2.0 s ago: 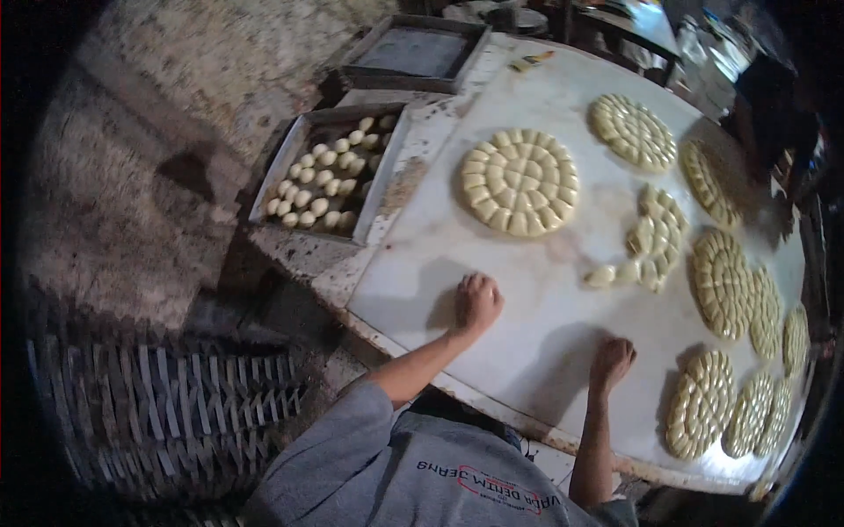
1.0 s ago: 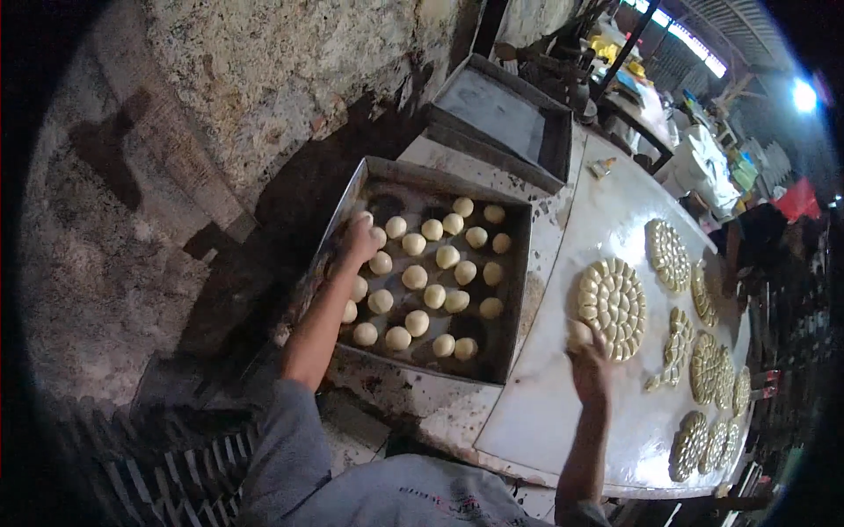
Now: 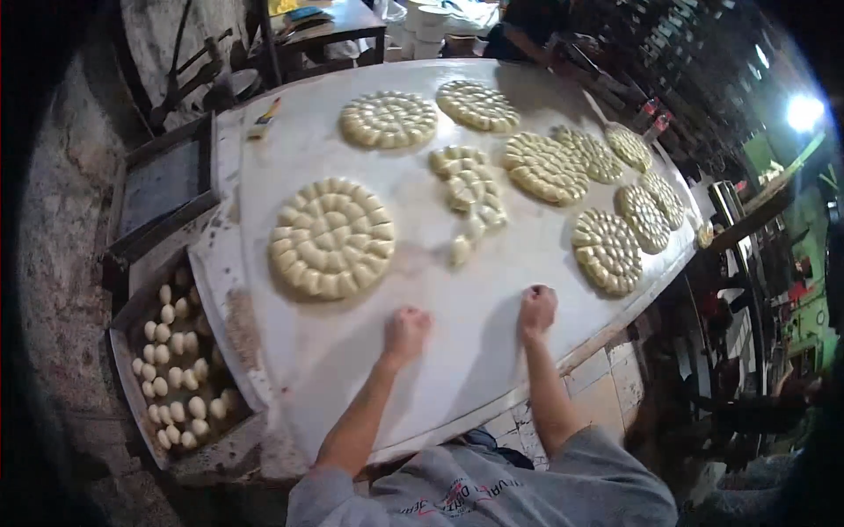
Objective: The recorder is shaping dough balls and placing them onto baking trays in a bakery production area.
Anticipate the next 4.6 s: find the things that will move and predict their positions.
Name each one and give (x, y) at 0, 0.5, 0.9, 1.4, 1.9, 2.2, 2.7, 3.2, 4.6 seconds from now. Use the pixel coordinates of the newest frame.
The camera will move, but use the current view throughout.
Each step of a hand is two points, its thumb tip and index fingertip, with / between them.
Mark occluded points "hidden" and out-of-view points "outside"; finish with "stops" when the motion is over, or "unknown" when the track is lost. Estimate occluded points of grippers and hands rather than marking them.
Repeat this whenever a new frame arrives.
dough ball: hidden (461, 373) (403, 410) (428, 344) (379, 323) (358, 384) (242, 369) (132, 352) (132, 352)
dough ball: (459, 250) (477, 234) (515, 308) (488, 303) (508, 263) (527, 298) (516, 325) (99, 226) hidden
left hand: (424, 329)/(418, 328) (464, 367)/(462, 361) (418, 416)/(401, 400) (443, 336)/(439, 337) (387, 316)/(387, 318) (361, 374)/(358, 376) (245, 377)/(240, 357) (128, 375)/(125, 354) (464, 319)/(447, 315)
right hand: (531, 298)/(533, 298) (466, 240)/(476, 232) (512, 314)/(514, 309) (476, 303)/(482, 298) (498, 266)/(500, 262) (513, 298)/(512, 293) (506, 317)/(511, 306) (82, 272)/(84, 226) (485, 232)/(501, 220)

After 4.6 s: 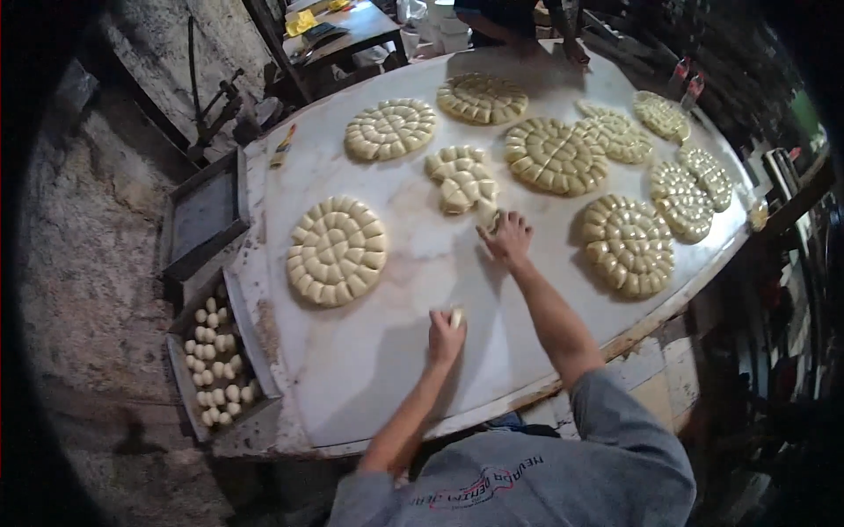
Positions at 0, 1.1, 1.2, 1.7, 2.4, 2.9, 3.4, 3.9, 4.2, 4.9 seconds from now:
dough ball: (455, 318) (410, 358) (406, 380) (415, 377) (354, 343) (197, 329) stops
dough ball: (492, 221) (489, 300) (499, 326) (490, 353) (532, 274) (497, 344) (218, 358) hidden hidden hidden
dough ball: hidden hidden hidden hidden hidden hidden hidden hidden (483, 206) (440, 334)
left hand: (469, 319)/(453, 315) (420, 355)/(413, 353) (415, 370)/(407, 370) (421, 369)/(412, 369) (361, 341)/(356, 339) (199, 328)/(194, 323) (186, 378)/(199, 362) (443, 331)/(438, 328) (500, 204)/(485, 202) (443, 338)/(437, 329)
right hand: (494, 229)/(512, 215) (489, 304)/(494, 299) (498, 331)/(503, 326) (483, 366)/(479, 355) (521, 279)/(527, 275) (492, 331)/(496, 324) (234, 368)/(218, 344) (541, 301)/(547, 296) (532, 284)/(538, 282) (486, 189)/(495, 190)

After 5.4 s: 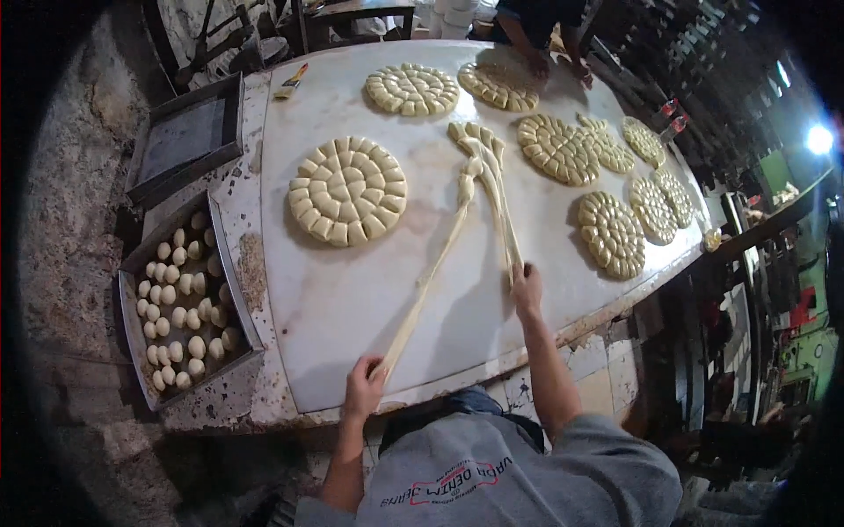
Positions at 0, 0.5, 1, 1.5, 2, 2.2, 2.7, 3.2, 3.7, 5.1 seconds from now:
dough ball: (378, 374) (382, 289) (363, 292) (330, 348) (338, 320) (377, 327) (126, 282) (135, 287) stops
dough ball: (517, 273) (507, 262) (525, 245) (555, 257) (547, 257) (550, 259) (345, 270) (216, 310) hidden hidden
left hand: (382, 370)/(377, 361) (405, 285)/(395, 277) (373, 285)/(368, 287) (333, 333)/(332, 335) (356, 316)/(353, 313) (390, 330)/(385, 318) (131, 278)/(125, 279) (181, 401)/(197, 377) (433, 259)/(423, 255) (419, 288)/(414, 292)
right hand: (514, 264)/(514, 268) (497, 255)/(508, 248) (510, 245)/(514, 241) (542, 255)/(545, 250) (535, 253)/(537, 250) (549, 257)/(555, 254) (345, 274)/(349, 253) (234, 326)/(225, 287) (541, 277)/(546, 274) (493, 260)/(501, 252)

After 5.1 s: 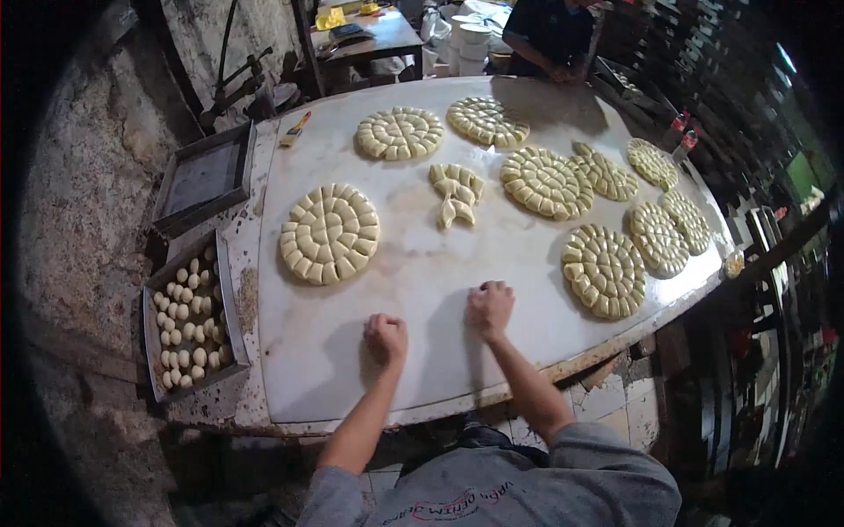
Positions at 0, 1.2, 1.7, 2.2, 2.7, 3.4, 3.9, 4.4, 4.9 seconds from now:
dough ball: (385, 331) (362, 338) (186, 306) hidden hidden hidden hidden hidden hidden
dough ball: (485, 299) (546, 287) (411, 312) (143, 205) hidden hidden hidden hidden hidden
left hand: (397, 323)/(392, 326) (368, 336)/(365, 330) (194, 306)/(189, 303) (159, 386)/(176, 364) (276, 447)/(307, 437) outside outside unknown
right hand: (473, 299)/(483, 292) (533, 286)/(538, 282) (405, 314)/(408, 297) (141, 226)/(147, 202) (370, 392)/(380, 375) outside outside unknown

